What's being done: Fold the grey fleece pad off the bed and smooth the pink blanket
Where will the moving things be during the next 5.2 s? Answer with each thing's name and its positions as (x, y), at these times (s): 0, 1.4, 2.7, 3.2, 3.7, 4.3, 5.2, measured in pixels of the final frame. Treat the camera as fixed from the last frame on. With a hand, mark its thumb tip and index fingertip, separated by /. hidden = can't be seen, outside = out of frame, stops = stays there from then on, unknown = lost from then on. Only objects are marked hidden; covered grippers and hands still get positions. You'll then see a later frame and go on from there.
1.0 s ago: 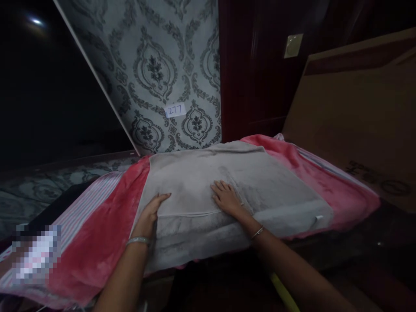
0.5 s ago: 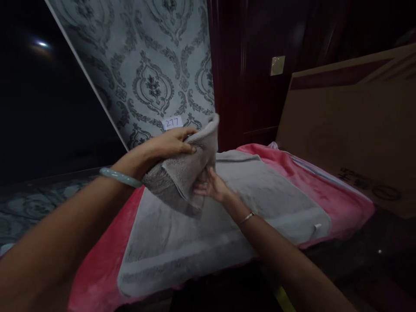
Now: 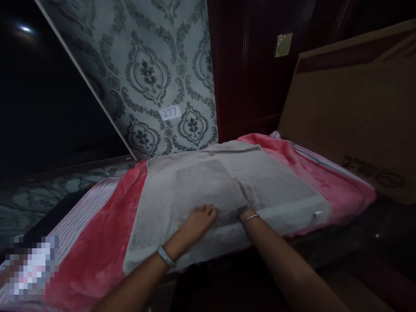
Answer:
left hand: (207, 216)/(214, 213) (226, 224)/(227, 206) (205, 168)/(208, 166) (208, 172)/(210, 169) (200, 179)/(204, 175) (201, 183)/(205, 175) (191, 204)/(189, 192)

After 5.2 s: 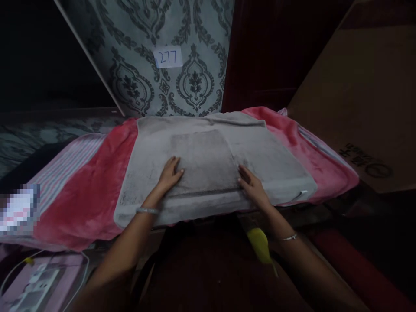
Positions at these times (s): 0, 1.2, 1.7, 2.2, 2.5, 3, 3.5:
small folded grey fleece cloth: (204, 162) (199, 161) (238, 162) (315, 162) outside outside outside
right hand: (237, 178)/(236, 165) (226, 157)/(222, 158) unknown

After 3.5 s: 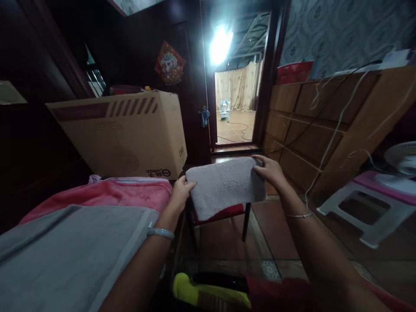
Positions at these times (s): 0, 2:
right hand: (254, 167)/(251, 157) (132, 294)/(114, 288)

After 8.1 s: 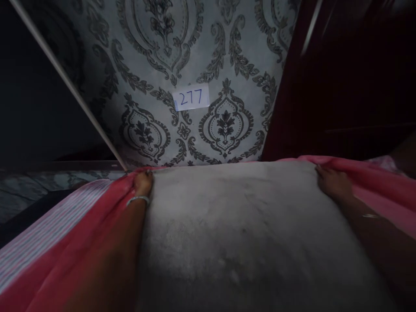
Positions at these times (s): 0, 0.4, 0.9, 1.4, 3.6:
large grey fleece pad: (244, 238) (250, 264) stops
left hand: (148, 173)/(147, 173) (219, 213)/(222, 194) unknown

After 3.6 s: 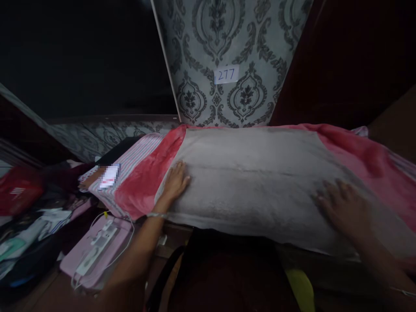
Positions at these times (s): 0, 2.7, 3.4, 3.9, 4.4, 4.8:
large grey fleece pad: (254, 175) (254, 175) (254, 175) (245, 162) (244, 168) (244, 168)
left hand: (186, 177)/(184, 166) (217, 147)/(216, 141) (217, 150)/(215, 144) (217, 152)/(214, 146) (217, 151)/(214, 145) (220, 147)/(217, 142)

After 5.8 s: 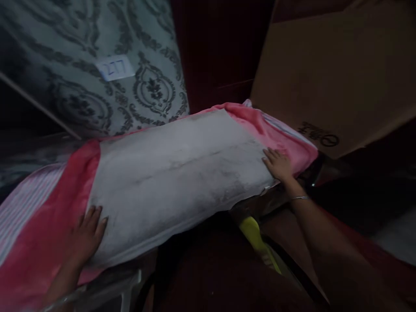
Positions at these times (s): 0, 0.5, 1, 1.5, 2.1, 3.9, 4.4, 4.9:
left hand: (98, 220)/(99, 207) (99, 235)/(90, 226) (74, 266)/(75, 263) (84, 250)/(78, 249) (126, 196)/(119, 188) (120, 151)/(116, 150) (146, 183)/(146, 172) (144, 209)/(142, 197)
right hand: (264, 158)/(264, 151) (231, 179)/(228, 169) (243, 179)/(240, 165) (245, 171)/(243, 161) (221, 164)/(222, 156) (213, 126)/(216, 125) (201, 159)/(198, 151) (231, 169)/(229, 161)

